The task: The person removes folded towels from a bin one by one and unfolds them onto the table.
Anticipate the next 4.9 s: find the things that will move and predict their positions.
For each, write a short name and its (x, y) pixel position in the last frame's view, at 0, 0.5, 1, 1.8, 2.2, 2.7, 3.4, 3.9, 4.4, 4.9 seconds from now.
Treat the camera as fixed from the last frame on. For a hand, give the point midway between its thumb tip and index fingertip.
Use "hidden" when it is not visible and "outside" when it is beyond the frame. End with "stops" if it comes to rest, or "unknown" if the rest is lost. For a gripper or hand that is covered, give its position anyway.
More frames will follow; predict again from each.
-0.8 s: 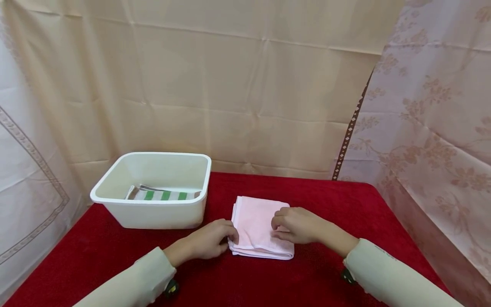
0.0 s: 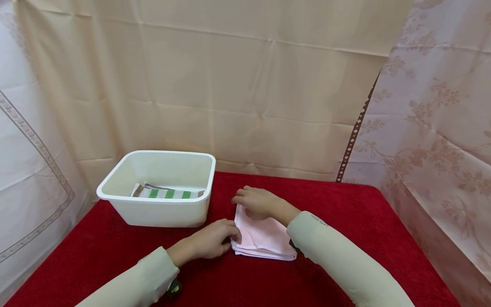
pink towel: (264, 229) (264, 229) (264, 230) (263, 231) (264, 230) (266, 231) (267, 230) (273, 229) (282, 229) (293, 230)
right hand: (240, 206) (239, 208) (241, 207) (244, 206) (249, 204) (261, 206) (284, 209) (306, 208) (320, 210) (333, 211)

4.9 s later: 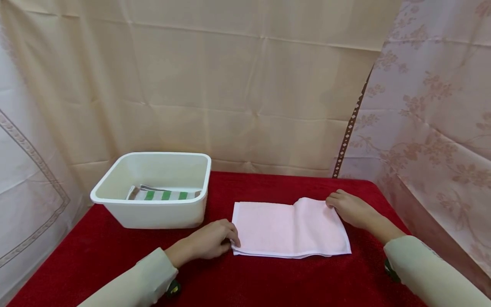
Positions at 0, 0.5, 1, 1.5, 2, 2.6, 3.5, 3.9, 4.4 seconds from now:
left hand: (236, 246) (235, 246) (236, 246) (235, 246) (235, 246) (235, 246) (238, 240) (239, 234) (241, 218)
right hand: (330, 207) (342, 211) (346, 211) (345, 217) (346, 232) (353, 241) (355, 256) (352, 242) (351, 224)

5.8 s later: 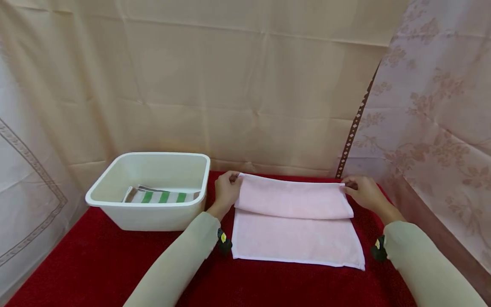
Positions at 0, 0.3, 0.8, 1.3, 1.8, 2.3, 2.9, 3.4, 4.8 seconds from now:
pink towel: (296, 219) (295, 216) (293, 210) (293, 209) (293, 211) (292, 212) stops
left hand: (242, 176) (243, 170) (243, 163) (245, 161) (244, 163) (244, 167) (241, 173) (240, 176) (245, 194)
right hand: (341, 188) (342, 181) (339, 174) (339, 173) (334, 173) (331, 177) (331, 179) (331, 182) (346, 207)

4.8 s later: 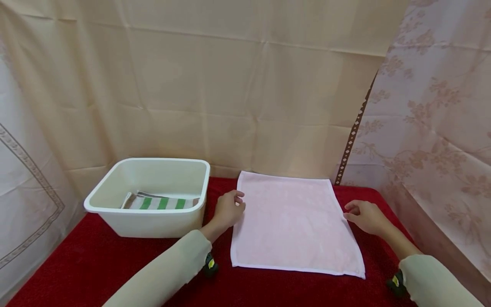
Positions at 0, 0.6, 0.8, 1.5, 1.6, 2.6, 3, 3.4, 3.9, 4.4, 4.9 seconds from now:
left hand: (244, 200) (237, 235) (235, 241) (239, 248) (240, 250) (242, 236) (238, 226) (238, 227) (235, 231) (234, 253) (234, 256)
right hand: (346, 213) (354, 234) (358, 242) (352, 246) (351, 247) (362, 249) (371, 243) (374, 244) (375, 248) (365, 273) (364, 274)

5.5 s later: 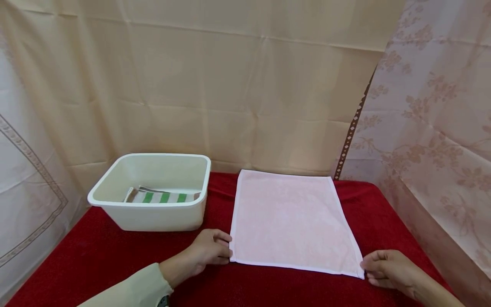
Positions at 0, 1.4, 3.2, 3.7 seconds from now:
left hand: (233, 248) (226, 214) unknown
right hand: (361, 265) (318, 213) (249, 172) unknown

